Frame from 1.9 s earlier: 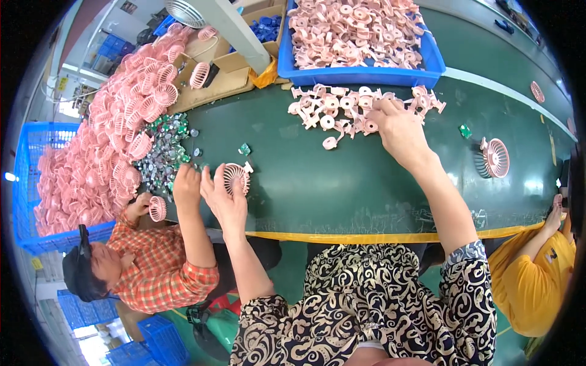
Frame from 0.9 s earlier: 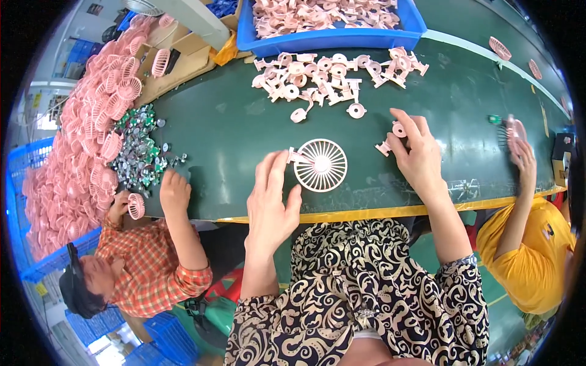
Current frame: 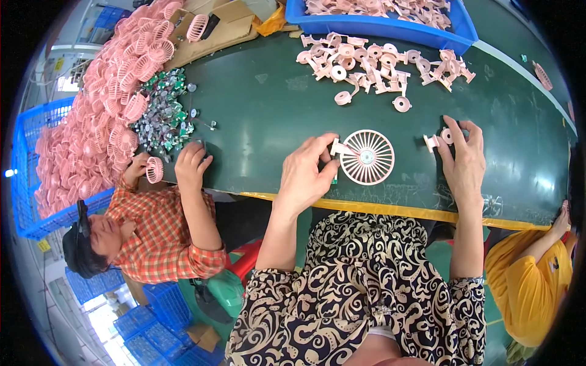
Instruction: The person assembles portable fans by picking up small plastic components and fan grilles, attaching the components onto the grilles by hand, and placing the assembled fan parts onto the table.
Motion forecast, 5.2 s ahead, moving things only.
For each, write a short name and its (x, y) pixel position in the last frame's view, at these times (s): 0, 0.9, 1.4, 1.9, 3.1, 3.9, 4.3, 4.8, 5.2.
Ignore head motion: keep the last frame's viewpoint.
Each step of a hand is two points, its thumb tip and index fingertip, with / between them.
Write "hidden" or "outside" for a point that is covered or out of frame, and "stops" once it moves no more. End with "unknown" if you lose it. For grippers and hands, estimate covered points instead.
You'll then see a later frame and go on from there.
pink fan grille with wired circuit board: (367, 157) (377, 168) (377, 166) (373, 166) (371, 165) (377, 164) (428, 156) (526, 157) (526, 157)
small pink plastic bracket: (440, 139) (389, 172) (366, 166) (361, 171) (360, 169) (366, 164) (411, 152) hidden hidden
small pink plastic bracket: hidden hidden hidden hidden hidden hidden (399, 98) (399, 98) (412, 92)
left hand: (333, 163)/(333, 142) (334, 172)/(348, 163) (342, 178)/(340, 174) (339, 179)/(338, 175) (354, 170)/(330, 141) (358, 159)/(342, 142) (353, 150)/(339, 126) (342, 153)/(335, 135) (262, 148)/(255, 140)
right hand: (442, 139)/(448, 117) (396, 177)/(402, 160) (377, 171)/(383, 161) (375, 176)/(378, 165) (378, 169)/(385, 168) (372, 200)/(376, 162) (420, 185)/(430, 156) (426, 120)/(435, 102) (415, 101)/(421, 96)

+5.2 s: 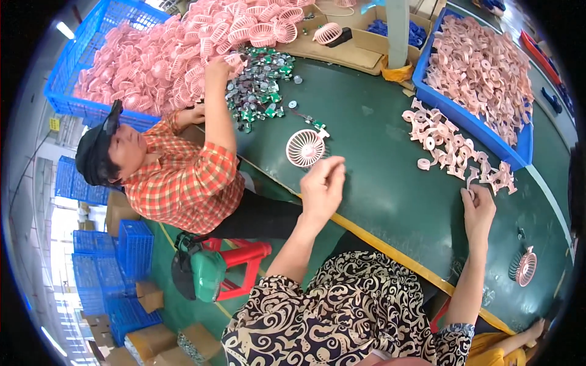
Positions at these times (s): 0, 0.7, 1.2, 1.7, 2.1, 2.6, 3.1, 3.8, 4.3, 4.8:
pink fan grille with wired circuit board: (305, 148) (408, 206) (419, 219) (422, 212) (425, 213) (425, 213) (424, 210) (422, 208) (422, 206) (507, 247)
small pink plastic bracket: (471, 183) (466, 213) (469, 215) (454, 212) (422, 206) (423, 208) (417, 211) (412, 209) (413, 208) hidden
left hand: (341, 166)/(340, 157) (391, 230)/(400, 201) (387, 221)/(401, 195) (389, 208)/(397, 194) (392, 210)/(400, 198) (389, 205)/(390, 203) (389, 211)/(390, 210) (406, 208)/(396, 182) (402, 206)/(399, 181) (404, 207)/(407, 184)
right hand: (465, 191)/(471, 188) (459, 218)/(467, 213) (458, 220)/(469, 214) (444, 223)/(456, 212) (417, 219)/(428, 210) (420, 216)/(432, 207) (420, 219)/(426, 210) (419, 218)/(421, 212) (411, 226)/(422, 211) (495, 256)/(505, 249)

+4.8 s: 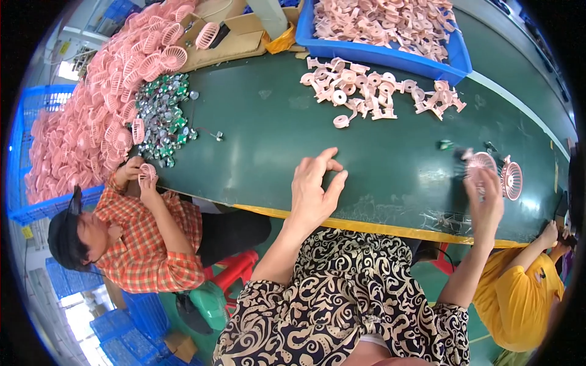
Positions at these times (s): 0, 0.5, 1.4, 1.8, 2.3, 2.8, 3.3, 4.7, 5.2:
pink fan grille with wired circuit board: (481, 168) (541, 201) stops
pink fan grille with wired circuit board: (147, 174) (147, 174) (147, 174) (247, 164) (348, 158) (351, 159) (356, 161) (364, 175) (365, 175)
small pink plastic bracket: hidden hidden (432, 149) (444, 143) (449, 141) (449, 141) (450, 141) (349, 177) (354, 174)
left hand: (342, 174)/(335, 150) (345, 177)/(346, 161) (272, 168)/(268, 156) (246, 166)/(234, 151) (347, 195)/(348, 174) (320, 167)/(315, 150) (320, 165)/(317, 160) (332, 174)/(332, 175) (347, 171)/(336, 174)
right hand: (470, 181)/(480, 170) (436, 118)/(441, 110) (433, 150)/(436, 128) (447, 144)/(452, 129) (452, 143)/(454, 133) (451, 142)/(455, 132) (451, 142)/(457, 131) (365, 185)/(369, 177) (365, 178)/(369, 175)

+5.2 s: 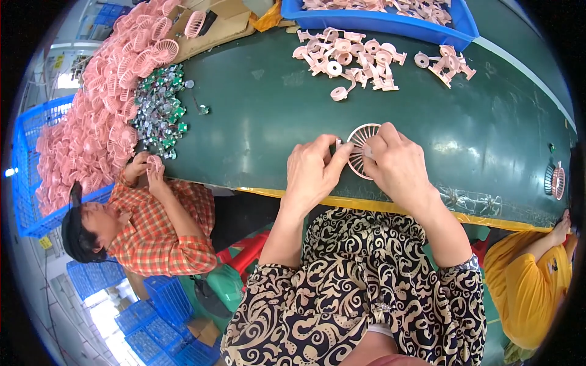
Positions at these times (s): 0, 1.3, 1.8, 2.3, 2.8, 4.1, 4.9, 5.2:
pink fan grille with wired circuit board: (366, 150) (382, 138) (389, 145) (529, 160) (538, 164) stops
small pink plastic bracket: hidden hidden hidden hidden (463, 66) (447, 67) (457, 66) (451, 52)
left hand: (349, 146)/(338, 150) (366, 134)/(345, 118) (373, 136)/(352, 122) (363, 148)/(360, 132) (363, 142)/(361, 133) (348, 136)/(349, 134) (358, 140)/(359, 136) (358, 138)/(357, 134)
right hand: (370, 153)/(374, 150) (377, 146)/(381, 137) (377, 173)/(385, 143) (523, 166)/(533, 163) (472, 77)/(469, 61) (449, 69)/(442, 59) (460, 67)/(457, 52) (469, 64)/(459, 44)

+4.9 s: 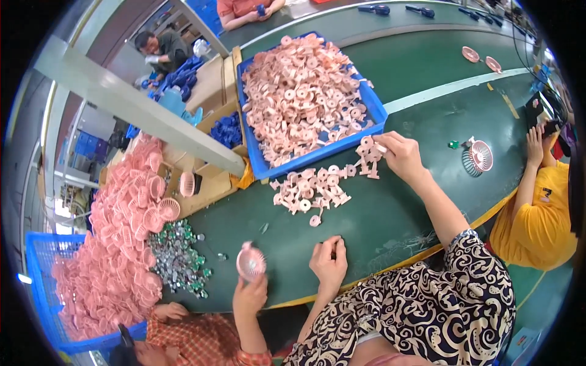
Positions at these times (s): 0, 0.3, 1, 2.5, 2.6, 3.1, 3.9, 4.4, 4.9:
pink fan grille with wired circuit board: (251, 264) (251, 264) (251, 264) (320, 247) (319, 249) (321, 249) (326, 249) (328, 250) (336, 247)
small pink plastic bracket: (380, 147) (372, 141) (381, 134) (416, 179) (413, 179) (408, 178) stops
left hand: (338, 240)/(337, 238) (337, 240)/(336, 238) (333, 237)/(331, 234) (350, 270)/(342, 252) (343, 267)/(336, 249) (306, 257)/(309, 226) (305, 250)/(300, 245) (307, 257)/(304, 255) (314, 259)/(313, 256)
right hand: (382, 145)/(376, 137) (387, 140)/(373, 132) (380, 135)/(378, 129) (417, 177)/(412, 162) (414, 178)/(410, 168) (410, 179)/(409, 171) (411, 178)/(409, 171) (411, 180)/(409, 171) (413, 186)/(412, 175)

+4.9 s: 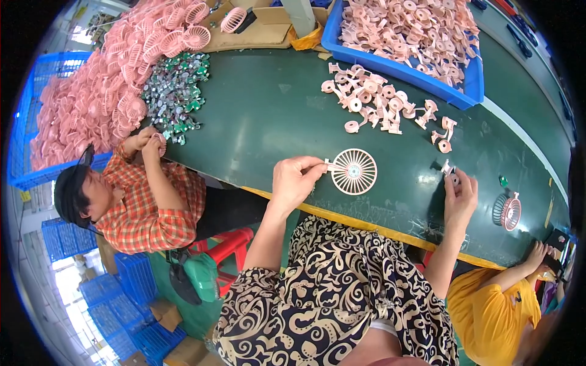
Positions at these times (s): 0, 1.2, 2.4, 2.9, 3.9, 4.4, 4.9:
pink fan grille with wired circuit board: (353, 171) (377, 185) (374, 185) (373, 182) (384, 176) stops
small pink plastic bracket: (451, 172) (370, 180) (366, 181) (367, 180) hidden hidden hidden
left hand: (321, 166)/(322, 164) (346, 177)/(346, 175) (360, 176)/(350, 167) (359, 175)/(352, 170) (366, 173)/(358, 176) stops
right hand: (451, 178)/(458, 170) (375, 187)/(384, 175) (376, 190)/(379, 185) (375, 189)/(377, 181) (369, 190)/(371, 184) (370, 190)/(373, 188) (368, 190)/(369, 185)

